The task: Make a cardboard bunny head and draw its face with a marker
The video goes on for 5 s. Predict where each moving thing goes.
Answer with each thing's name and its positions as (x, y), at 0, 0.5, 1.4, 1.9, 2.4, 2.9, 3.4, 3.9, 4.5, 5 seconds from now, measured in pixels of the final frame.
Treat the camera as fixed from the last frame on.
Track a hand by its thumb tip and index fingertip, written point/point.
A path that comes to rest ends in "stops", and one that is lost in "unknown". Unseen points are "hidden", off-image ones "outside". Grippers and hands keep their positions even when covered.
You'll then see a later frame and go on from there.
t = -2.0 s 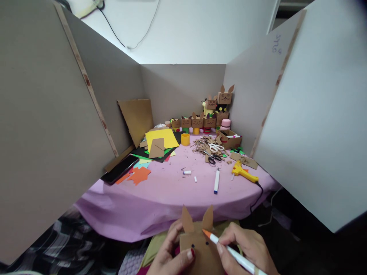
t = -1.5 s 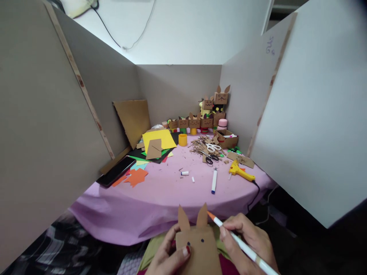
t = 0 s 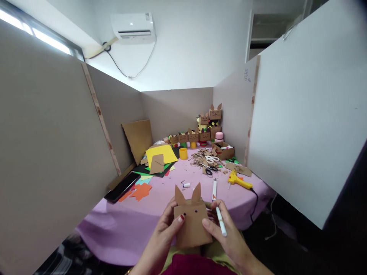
cardboard bunny head box: (192, 222) (193, 219) (180, 174) (178, 176) (175, 175) (172, 178) (190, 204) (205, 236) (198, 232) (185, 220)
white marker with orange tip: (220, 218) (220, 217) (222, 194) (221, 193) (220, 194) (225, 196) (236, 199) (231, 258) (226, 255) (238, 210)
left hand: (182, 215)/(182, 202) (184, 213)/(184, 198) (175, 174)/(174, 168) (172, 176)/(173, 171) (169, 176)/(170, 172) (166, 179)/(168, 176) (184, 209)/(182, 197) (196, 248)/(191, 217) (189, 244)/(184, 216) (178, 225)/(172, 211)
right hand: (205, 219)/(212, 212) (205, 215)/(212, 211) (216, 187)/(213, 190) (215, 187)/(212, 189) (215, 187)/(212, 188) (218, 188)/(215, 187) (225, 189)/(227, 190) (220, 248)/(219, 258) (215, 241)/(212, 247) (225, 193)/(221, 197)

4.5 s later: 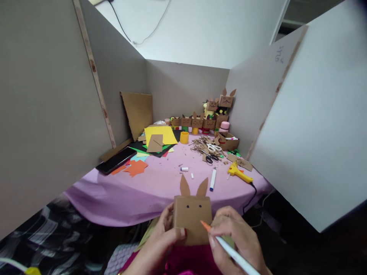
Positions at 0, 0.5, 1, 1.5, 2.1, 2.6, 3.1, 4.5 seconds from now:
cardboard bunny head box: (192, 217) (178, 202) (179, 200) (172, 171) (166, 167) stops
white marker with orange tip: (231, 251) (239, 202) (218, 179) (218, 187) (230, 176) (217, 160) (219, 148) (217, 145)
left hand: (184, 230)/(180, 199) (172, 207)/(166, 191) (174, 205)/(167, 192) (170, 177)/(165, 161) (165, 172)/(159, 158) (163, 171)/(156, 160) (161, 170)/(156, 161) unknown
right hand: (216, 232)/(214, 240) (228, 183)/(222, 186) (210, 170)/(211, 171) (211, 177)/(212, 179) (224, 167)/(225, 166) (214, 155)/(215, 152) (217, 146)/(219, 144) (213, 140)/(213, 140)

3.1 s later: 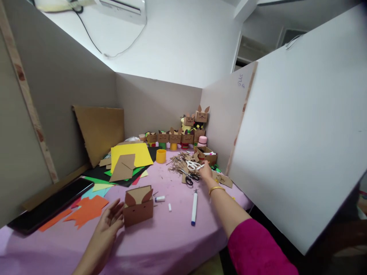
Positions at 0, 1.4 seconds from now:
right hand: (198, 165)/(200, 163) (193, 159)/(194, 158)

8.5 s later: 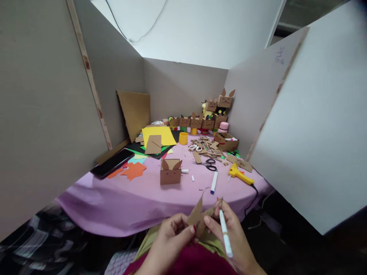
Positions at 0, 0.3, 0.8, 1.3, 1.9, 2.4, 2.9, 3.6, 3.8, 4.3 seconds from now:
white marker with orange tip: (225, 231) (268, 233) (222, 254) (221, 251) (216, 255) (214, 252) (211, 255) (217, 249) (216, 251) (220, 251)
notched cardboard scrap with two points: (201, 218) (197, 221) (194, 220) (191, 221) (191, 220) (191, 219) (189, 219) stops
left hand: (197, 227)/(192, 232) (198, 226)/(189, 233) (197, 230)/(193, 235) (194, 229)/(190, 230) (192, 231)/(190, 236) (192, 233)/(190, 237) (192, 230)/(190, 230) (193, 231)/(188, 229) stops
right hand: (203, 217)/(214, 221) (247, 212)/(230, 203) (204, 240)/(201, 242) (205, 238)/(201, 240) (198, 240)/(195, 243) (199, 237)/(194, 238) (197, 238)/(191, 243) (202, 232)/(197, 233) (201, 235)/(195, 238) (205, 233)/(200, 236)

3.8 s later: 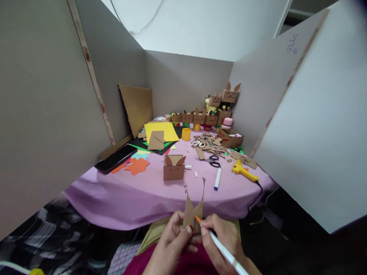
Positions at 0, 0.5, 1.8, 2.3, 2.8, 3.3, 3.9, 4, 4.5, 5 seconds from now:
white marker with orange tip: (222, 247) (226, 247) (245, 242) (222, 251) (223, 252) (228, 252) (222, 253) (222, 254) (225, 250) (227, 240)
notched cardboard scrap with two points: (193, 216) (192, 216) (195, 217) (196, 218) (195, 219) (194, 218) (196, 220) (197, 220) (196, 220) (194, 223)
left hand: (198, 227)/(192, 225) (197, 224)/(191, 224) (197, 225)/(195, 228) (196, 230)/(196, 236) (195, 228)/(194, 233) (196, 231)/(193, 236) stops
right hand: (206, 231)/(201, 234) (210, 229)/(205, 232) (214, 226)/(209, 227) (203, 236)/(199, 240) (205, 241)/(201, 245) (206, 235)/(201, 238) (203, 236)/(200, 244) (205, 237)/(201, 246) (207, 236)/(202, 243) (206, 226)/(202, 231)

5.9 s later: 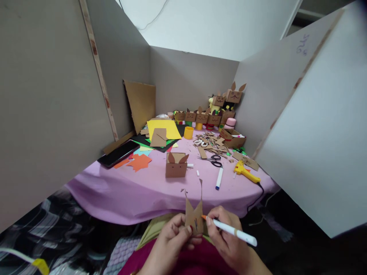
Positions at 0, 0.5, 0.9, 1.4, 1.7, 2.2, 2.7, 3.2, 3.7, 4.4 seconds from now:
white marker with orange tip: (229, 229) (230, 231) (220, 238) (221, 244) (222, 244) (226, 229) (228, 241) (228, 243) (239, 222) (233, 233)
right hand: (211, 220)/(209, 226) (212, 222)/(210, 228) (199, 225)/(196, 229) (203, 233)/(201, 239) (204, 234)/(201, 239) (208, 220)/(206, 225) (209, 229)/(206, 237) (210, 230)/(207, 238) (217, 211)/(215, 215) (213, 219)/(209, 218)

